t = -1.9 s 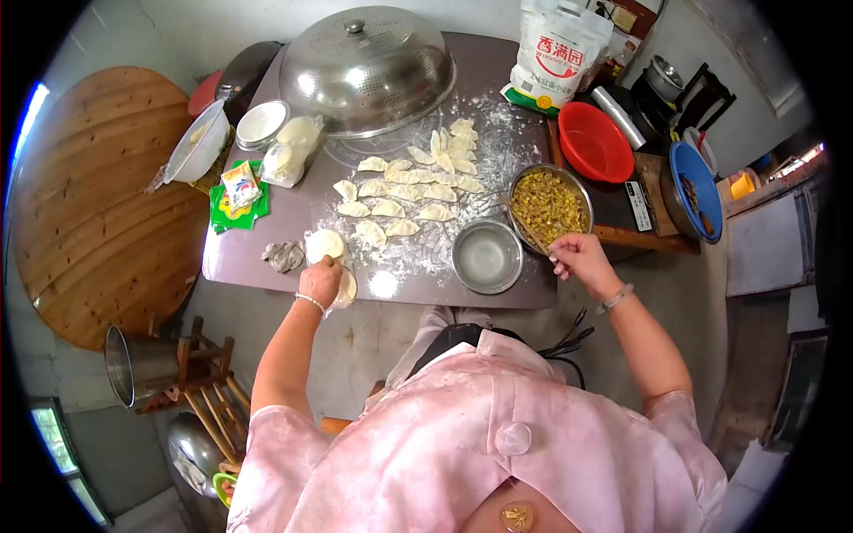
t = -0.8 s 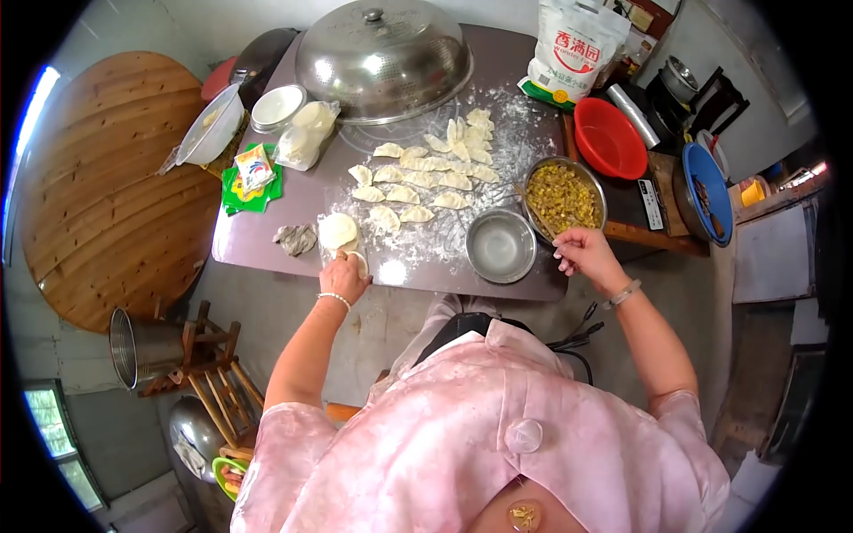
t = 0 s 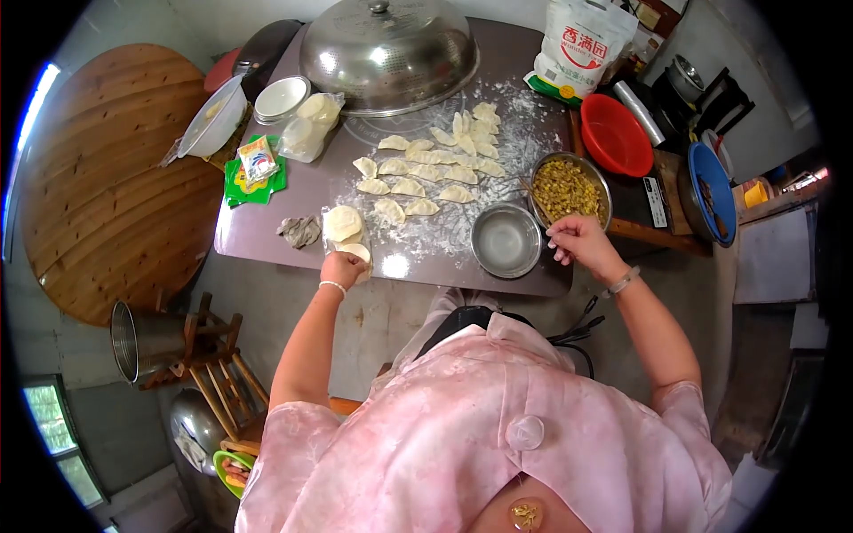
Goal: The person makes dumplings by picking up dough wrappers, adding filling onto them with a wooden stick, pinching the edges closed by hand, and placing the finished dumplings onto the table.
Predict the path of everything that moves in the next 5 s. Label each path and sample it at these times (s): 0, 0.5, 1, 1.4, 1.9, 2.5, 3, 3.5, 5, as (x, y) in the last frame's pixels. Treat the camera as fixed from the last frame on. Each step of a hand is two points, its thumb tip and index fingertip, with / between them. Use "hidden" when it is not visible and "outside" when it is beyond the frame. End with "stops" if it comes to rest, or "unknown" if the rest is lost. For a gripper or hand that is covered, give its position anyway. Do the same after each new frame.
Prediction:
round dough wrapper (dumpling): (355, 255) (353, 254) (349, 253) (425, 258) (492, 232) (467, 235) (474, 243) (486, 242) (567, 197)
metal spoon: hidden hidden hidden (593, 240) (593, 240) (595, 240) (596, 240) (607, 208) (631, 201)
left hand: (366, 266)/(359, 265) (361, 263)/(358, 265) (356, 255)/(354, 258) (403, 244)/(399, 245) (457, 202)/(461, 206) (455, 216)/(474, 210) (463, 227)/(481, 222) (477, 222)/(493, 221) (551, 169)/(576, 173)
right hand: (554, 235)/(548, 235) (543, 235)/(541, 239) (533, 239)/(530, 240) (486, 242)/(475, 207) (484, 223)/(482, 217) (543, 214)/(537, 207) (594, 235)/(599, 227) (609, 222)/(609, 222) (610, 214)/(604, 220)

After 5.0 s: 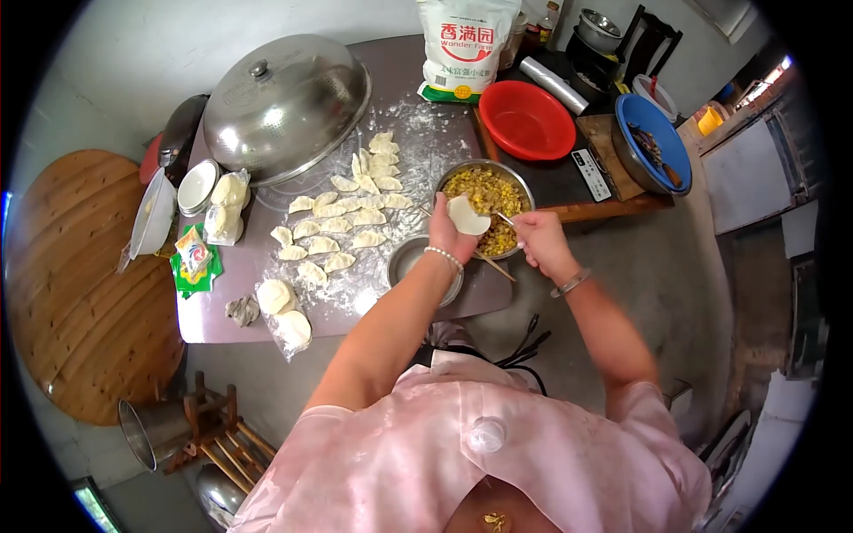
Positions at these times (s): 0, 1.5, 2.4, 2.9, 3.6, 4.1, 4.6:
round dough wrapper (dumpling): (467, 216) (462, 219) (372, 285) (374, 290) (398, 269) (410, 273) (416, 275)
wooden stick: (480, 256) (480, 256) (450, 239) (464, 272) (455, 266) stops
metal spoon: (508, 221) (519, 219) (497, 250) stops
left hand: (442, 192)/(473, 187) (446, 199)/(465, 191) (344, 269)/(373, 257) (338, 274)/(374, 263) (363, 253)/(400, 242) (373, 252)/(416, 245) (377, 251)/(424, 248)
right hand: (515, 223)/(511, 230) (532, 223)/(526, 229) (476, 246)/(480, 244) (479, 281)/(469, 280) (493, 277)/(480, 267) stops

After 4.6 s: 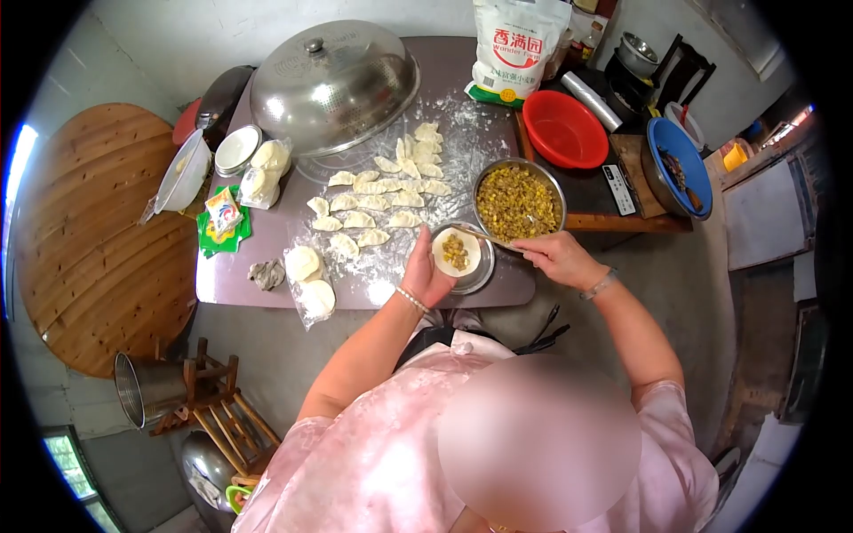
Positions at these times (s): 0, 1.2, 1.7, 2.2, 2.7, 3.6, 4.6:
round dough wrapper (dumpling): (456, 252) (436, 230) (413, 234) (413, 238) (426, 234) (449, 245) (424, 242)
wooden stick: (498, 241) (482, 255) (490, 255) (486, 253) (484, 257) (455, 241) (485, 258)
left hand: (422, 224)/(467, 227) (389, 215)/(439, 205) (369, 222)/(415, 209) (371, 224)/(415, 213) (383, 219)/(431, 209) (405, 219)/(455, 215) (379, 225)/(427, 216)
right hand: (529, 258)/(517, 245) (519, 266)/(504, 255) (513, 261)/(509, 262) (526, 263)/(513, 252) (526, 267)/(513, 256) (511, 247)/(495, 237) (511, 265)/(502, 263)

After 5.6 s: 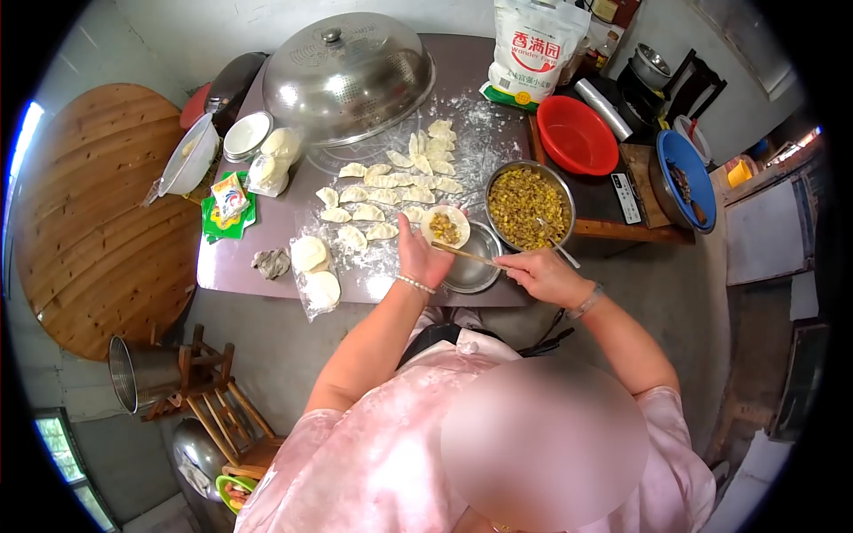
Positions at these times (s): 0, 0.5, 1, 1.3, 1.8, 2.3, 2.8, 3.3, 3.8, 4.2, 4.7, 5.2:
round dough wrapper (dumpling): (445, 228) (406, 236) (411, 238) (425, 238) (462, 262) (470, 269) (471, 273) (475, 283) (481, 281) (483, 281) (485, 281) (487, 270)
left hand: (397, 213)/(449, 204) (360, 226)/(407, 211) (363, 225)/(412, 211) (380, 219)/(430, 210) (421, 223)/(478, 235) (449, 239)/(485, 246) (457, 251)/(489, 254) (477, 267)/(498, 266) (489, 298)/(506, 283) (489, 290)/(506, 284) (491, 287)/(509, 277) (488, 270)/(492, 259)
right hand: (511, 272)/(500, 261) (510, 269)/(513, 269) (499, 257)/(495, 247) (500, 250)/(497, 246) (508, 257)/(499, 251) (504, 274)/(499, 267) (504, 282)/(501, 276) (496, 279)/(499, 275) (499, 271)/(503, 270) stops

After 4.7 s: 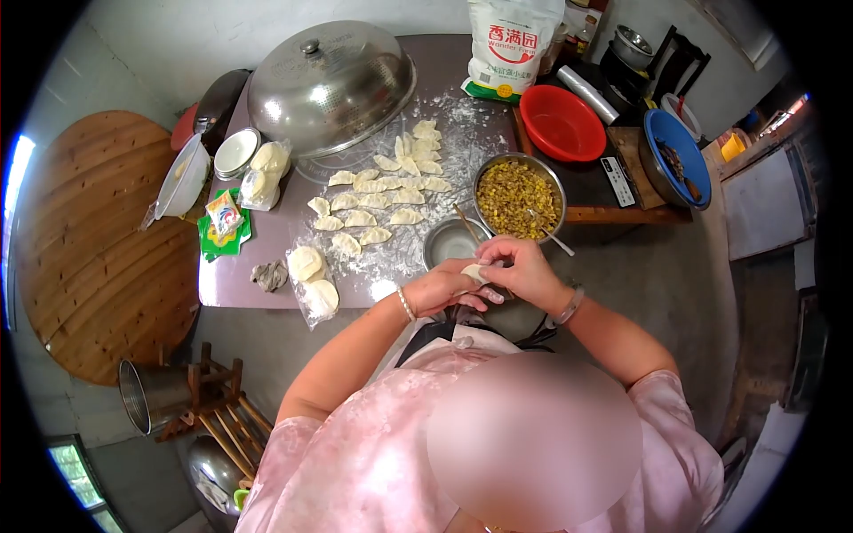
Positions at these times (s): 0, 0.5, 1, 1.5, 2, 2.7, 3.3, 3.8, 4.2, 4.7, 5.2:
round dough wrapper (dumpling): (475, 276) (475, 265) (474, 263) (474, 264) (472, 267) (477, 262) (474, 264) (482, 268) stops
left hand: (480, 282)/(499, 271) (477, 265)/(480, 254) (471, 264)/(475, 250) (476, 265)/(478, 257) (479, 271)/(478, 262) (482, 267)/(477, 242) (478, 263)/(475, 256) (489, 270)/(484, 253) (493, 269)/(483, 231) (476, 268)/(474, 259) (475, 264)/(471, 258)
right hand: (484, 272)/(484, 266) (485, 266)/(485, 254) (492, 265)/(489, 251) (493, 264)/(494, 257) (487, 262)/(488, 258) (492, 264)/(494, 255) (494, 264)/(498, 256) (500, 266)/(500, 259) (498, 259)/(494, 249) (502, 257)/(495, 250) (493, 266)/(490, 258)

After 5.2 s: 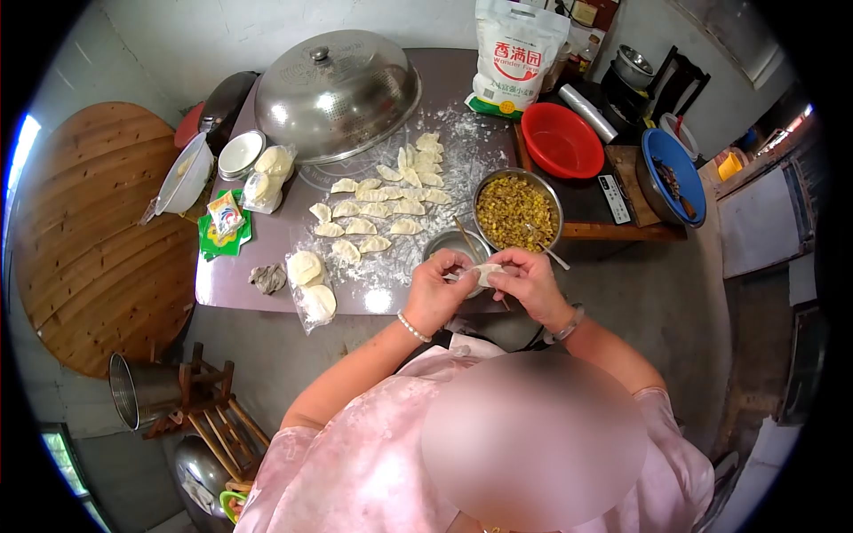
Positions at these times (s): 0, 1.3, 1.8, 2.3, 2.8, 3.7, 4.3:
round dough wrapper (dumpling): (482, 274) (484, 278) (481, 279) (488, 272) (477, 255) (438, 258) (342, 199)
left hand: (475, 274)/(471, 267) (474, 277)/(473, 271) (473, 281)/(470, 276) (467, 262)/(462, 255) (486, 281)/(486, 285) (436, 261)/(438, 253) (343, 200)/(339, 197)
right hand: (492, 276)/(489, 267) (487, 275)/(488, 269) (483, 278)/(485, 272) (484, 263)/(479, 267) (479, 247)/(473, 247) (460, 254)/(457, 254) (488, 259)/(485, 264)

